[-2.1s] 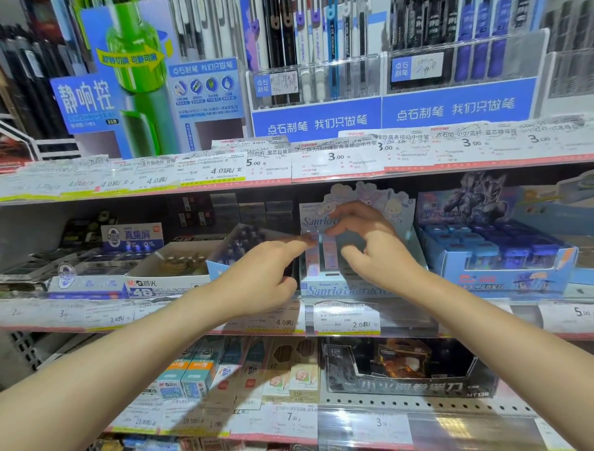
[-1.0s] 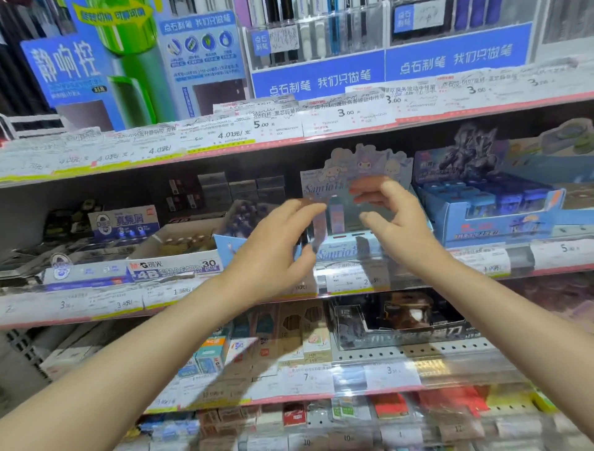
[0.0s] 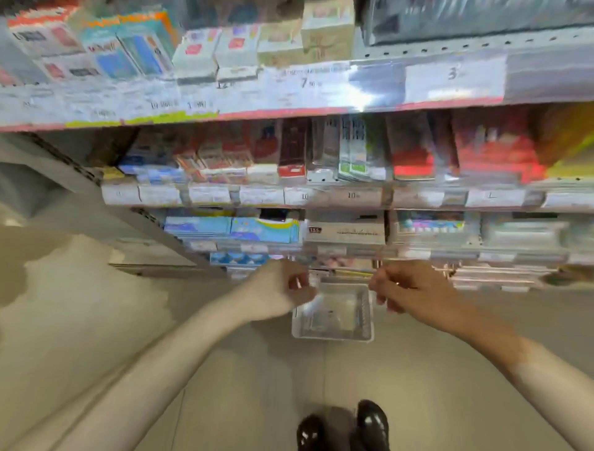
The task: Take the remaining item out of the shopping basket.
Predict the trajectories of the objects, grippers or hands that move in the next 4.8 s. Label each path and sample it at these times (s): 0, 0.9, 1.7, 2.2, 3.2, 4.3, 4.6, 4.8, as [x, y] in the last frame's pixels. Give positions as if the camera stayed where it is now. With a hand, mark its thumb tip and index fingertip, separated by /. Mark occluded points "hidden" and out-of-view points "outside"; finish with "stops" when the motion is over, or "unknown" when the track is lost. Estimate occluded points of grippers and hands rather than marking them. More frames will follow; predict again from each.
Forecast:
left hand: [315, 288]/[304, 296] [307, 323]/[306, 318] [312, 317]/[311, 314] [313, 320]/[314, 317] [314, 308]/[312, 308] [317, 308]/[314, 309] [315, 302]/[311, 304] [318, 306]/[315, 308]
right hand: [371, 280]/[374, 297] [326, 323]/[323, 321] [322, 328]/[319, 321] [322, 326]/[319, 320] [322, 312]/[316, 305] [322, 318]/[322, 314] [318, 323]/[312, 317] [318, 325]/[314, 319]

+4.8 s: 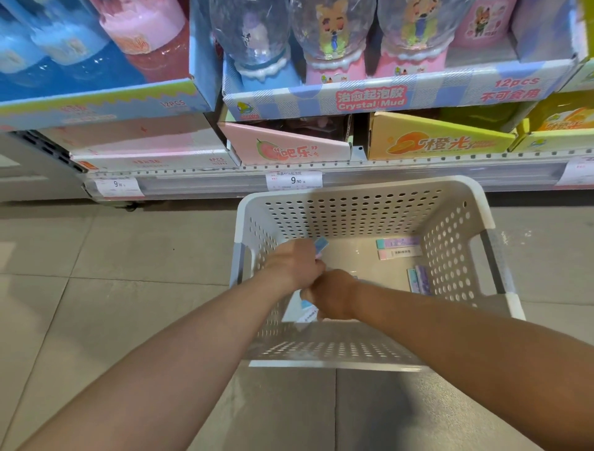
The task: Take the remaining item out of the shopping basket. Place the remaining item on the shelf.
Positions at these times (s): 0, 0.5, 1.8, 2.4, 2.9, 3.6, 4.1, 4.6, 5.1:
purple and white eraser: [318, 246] [313, 224] hidden hidden hidden hidden hidden hidden hidden
left hand: [317, 259]/[308, 263] [309, 236]/[296, 246] unknown
right hand: [317, 307]/[309, 293] [330, 278]/[343, 292] unknown

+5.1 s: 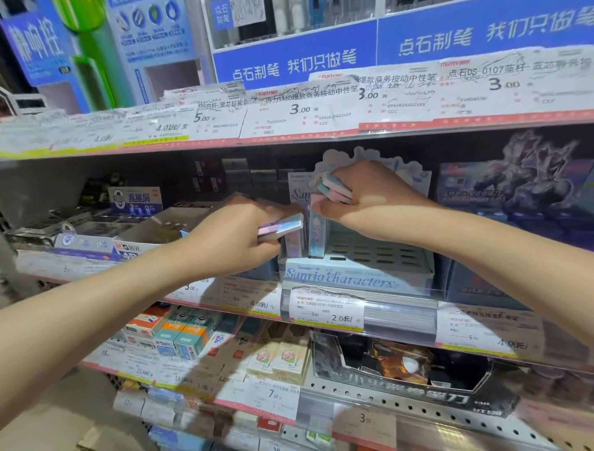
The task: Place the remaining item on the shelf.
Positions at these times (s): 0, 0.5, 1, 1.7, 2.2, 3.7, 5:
blue and pink eraser: [317, 228] [315, 240] [316, 246] hidden hidden hidden hidden
purple and teal eraser: hidden hidden hidden [364, 246] [359, 274] [344, 217] [343, 222]
blue and pink eraser: [336, 187] [325, 200] [329, 215] [383, 212] [387, 207] [345, 180] [362, 175]
purple and white eraser: [280, 227] [281, 226] [281, 227] [287, 212] [318, 202] [293, 232] [292, 227]
left hand: [276, 237]/[296, 253] [274, 239]/[263, 243] [275, 240]/[263, 247] [320, 220]/[310, 240] [352, 226]/[325, 248] [279, 244]/[265, 246] [286, 238]/[268, 243]
right hand: [310, 198]/[350, 202] [303, 212]/[338, 219] [316, 222]/[328, 227] [349, 252]/[343, 258] [332, 253]/[342, 255] [337, 192]/[332, 171] [333, 194]/[335, 193]

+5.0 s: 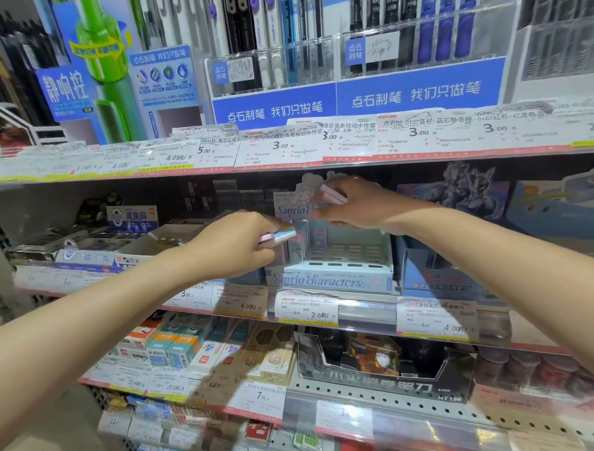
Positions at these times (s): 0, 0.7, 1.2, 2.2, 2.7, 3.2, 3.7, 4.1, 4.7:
blue and pink eraser: [333, 194] [334, 208] [339, 193] [321, 197] [317, 214] [334, 218] [319, 218] [328, 214] [316, 237]
purple and white eraser: [277, 237] [282, 208] [291, 215] [283, 243] [282, 243] [282, 213] [275, 210] [274, 233] [274, 247]
left hand: [272, 247]/[256, 250] [323, 210]/[310, 231] [323, 239]/[298, 244] [275, 244]/[310, 218] [272, 243]/[311, 220] [298, 223]/[267, 239] [303, 227]/[285, 237] [265, 242]/[268, 241] [264, 256]/[283, 253]
right hand: [311, 210]/[312, 209] [312, 223]/[302, 225] [317, 201]/[306, 194] [307, 206]/[319, 207] [314, 225]/[311, 208] [309, 235]/[328, 241] [320, 219]/[318, 211] [320, 202]/[322, 198] [312, 229]/[308, 218]

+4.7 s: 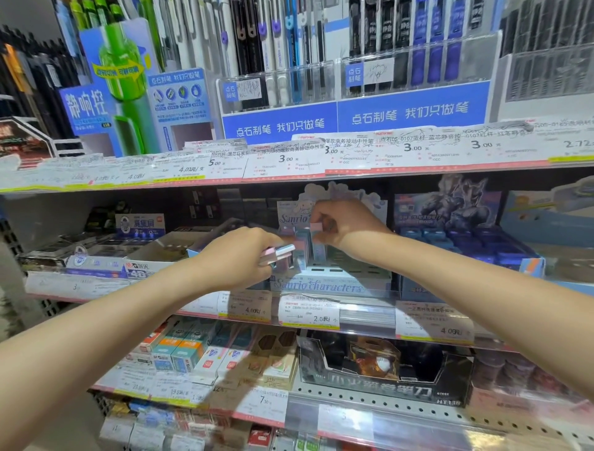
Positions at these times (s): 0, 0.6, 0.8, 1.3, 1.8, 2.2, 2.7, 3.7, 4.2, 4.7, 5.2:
blue and white eraser: hidden hidden [277, 222] [287, 246] [296, 253] [326, 231] [320, 241] [319, 247] hidden hidden hidden
blue and pink eraser: hidden hidden hidden hidden [292, 220] [280, 224] [277, 245] [278, 220] [298, 231] [303, 238] [322, 240]
blue and pink eraser: hidden hidden hidden hidden hidden hidden hidden hidden hidden [264, 219] [268, 253]
purple and white eraser: [278, 253] [277, 244] [267, 223] [264, 281] [272, 231] [268, 236] [266, 250] [259, 229] [247, 272] [255, 219] hidden
left hand: [269, 261]/[287, 258] [267, 254]/[276, 253] [290, 235]/[284, 244] [303, 202]/[316, 248] [312, 230]/[305, 246] [271, 235]/[260, 250] [264, 254]/[254, 260] [289, 228]/[300, 243] [280, 213]/[298, 247] [300, 228]/[295, 246] [261, 252]/[298, 234]
right hand: [314, 236]/[311, 225] [338, 236]/[319, 239] [324, 215]/[303, 202] [298, 222]/[295, 217] [308, 232]/[300, 219] [327, 212]/[321, 202] [326, 219]/[322, 223] [319, 214]/[299, 200] [314, 213]/[313, 213] [293, 245]/[294, 199] [314, 244]/[317, 214]

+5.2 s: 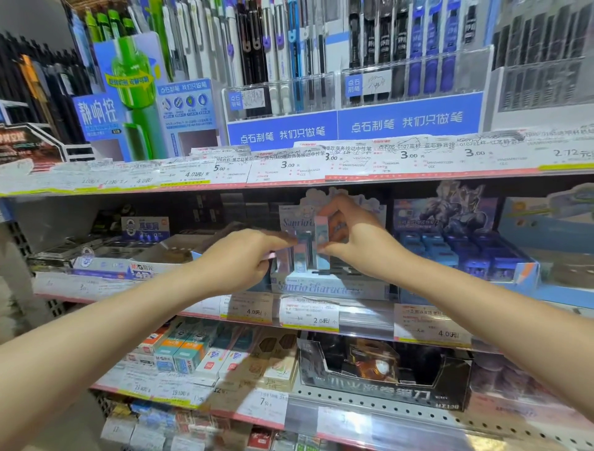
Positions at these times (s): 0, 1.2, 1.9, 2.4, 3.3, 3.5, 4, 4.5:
blue and pink eraser: [322, 243] [317, 255] hidden hidden hidden hidden hidden hidden
blue and pink eraser: [269, 256] [275, 234] [309, 236] [340, 231] [338, 238] [337, 246] hidden hidden
purple and white eraser: hidden [266, 235] [281, 260] hidden hidden hidden [276, 242] [292, 234]
left hand: [263, 255]/[299, 237] [279, 262]/[296, 248] [312, 238]/[325, 245] [278, 256]/[326, 235] [281, 254]/[329, 241] [279, 253]/[329, 240] [284, 217]/[307, 208] [295, 209]/[304, 207]
right hand: [314, 247]/[317, 218] [332, 228]/[309, 210] [317, 214]/[315, 215] [341, 211]/[336, 210] [336, 226]/[335, 226] [343, 236]/[336, 231] [316, 236]/[308, 232] [299, 244]/[299, 236]

